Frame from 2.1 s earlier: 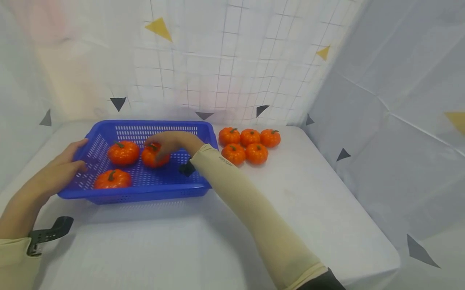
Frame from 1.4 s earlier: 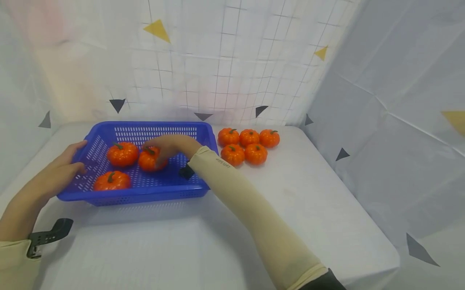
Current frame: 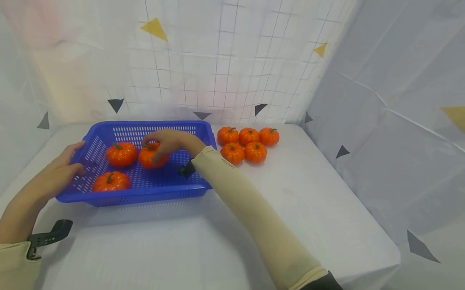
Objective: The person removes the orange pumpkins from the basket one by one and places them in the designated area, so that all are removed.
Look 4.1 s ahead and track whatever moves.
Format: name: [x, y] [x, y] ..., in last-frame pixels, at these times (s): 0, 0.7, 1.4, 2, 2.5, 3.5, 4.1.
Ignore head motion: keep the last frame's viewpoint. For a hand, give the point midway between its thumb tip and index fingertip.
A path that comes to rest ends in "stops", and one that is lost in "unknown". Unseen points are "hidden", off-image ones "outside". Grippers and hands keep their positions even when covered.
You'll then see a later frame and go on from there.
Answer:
small orange pumpkin: [153, 156] [152, 155] [149, 145] [155, 141] [165, 139] [182, 135] [198, 140]
right hand: [151, 156] [150, 153] [147, 144] [153, 139] [163, 137] [181, 133] [197, 138]

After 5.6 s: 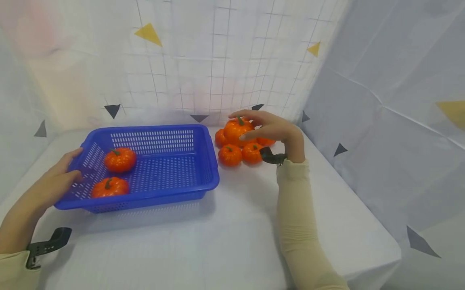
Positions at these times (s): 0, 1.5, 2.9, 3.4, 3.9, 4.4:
small orange pumpkin: [239, 132] [272, 138] [276, 152] stops
right hand: [241, 129] [278, 135] [280, 148] [279, 149] [279, 148] [282, 140]

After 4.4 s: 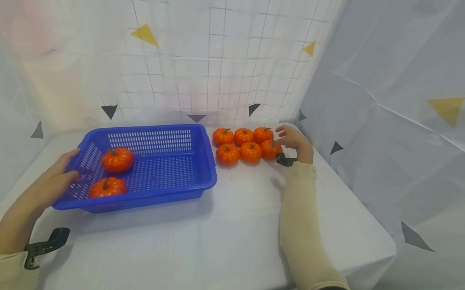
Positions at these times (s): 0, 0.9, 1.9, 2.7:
right hand: [278, 138] [271, 119] [251, 112] [207, 111]

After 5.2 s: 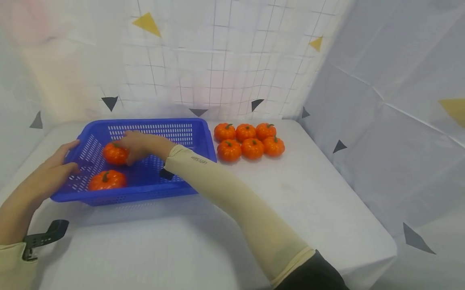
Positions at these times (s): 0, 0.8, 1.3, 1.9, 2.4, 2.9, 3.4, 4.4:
small orange pumpkin: [117, 154] [118, 162] [122, 163] [129, 161] [129, 158] [128, 156] [128, 154] [136, 149]
right hand: [124, 155] [123, 158] [123, 159] [127, 163] [125, 158] [124, 156] [125, 155] [132, 150]

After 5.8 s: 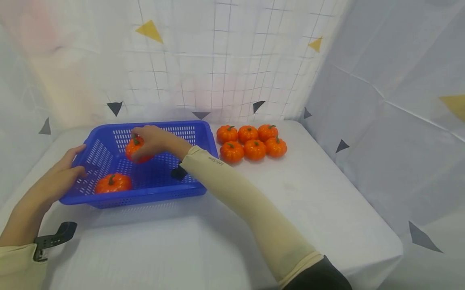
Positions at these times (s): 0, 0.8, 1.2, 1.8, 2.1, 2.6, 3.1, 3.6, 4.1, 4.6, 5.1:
small orange pumpkin: [139, 150] [140, 152] [140, 151] [137, 151] [138, 151] [138, 150] [136, 149] [138, 145] [139, 140] [139, 140] [144, 139]
right hand: [136, 149] [136, 151] [136, 150] [135, 152] [134, 151] [136, 151] [134, 150] [135, 144] [136, 140] [137, 140] [143, 139]

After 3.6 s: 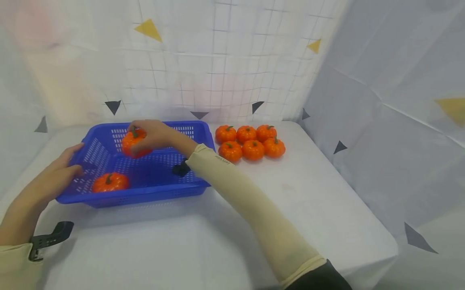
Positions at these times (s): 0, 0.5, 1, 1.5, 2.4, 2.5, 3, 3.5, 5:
small orange pumpkin: [137, 144] [137, 139] [138, 139] [143, 138] [154, 138] [155, 138] [160, 136] [166, 134] [196, 140]
right hand: [134, 143] [134, 139] [136, 139] [142, 138] [152, 137] [152, 137] [157, 135] [163, 133] [194, 137]

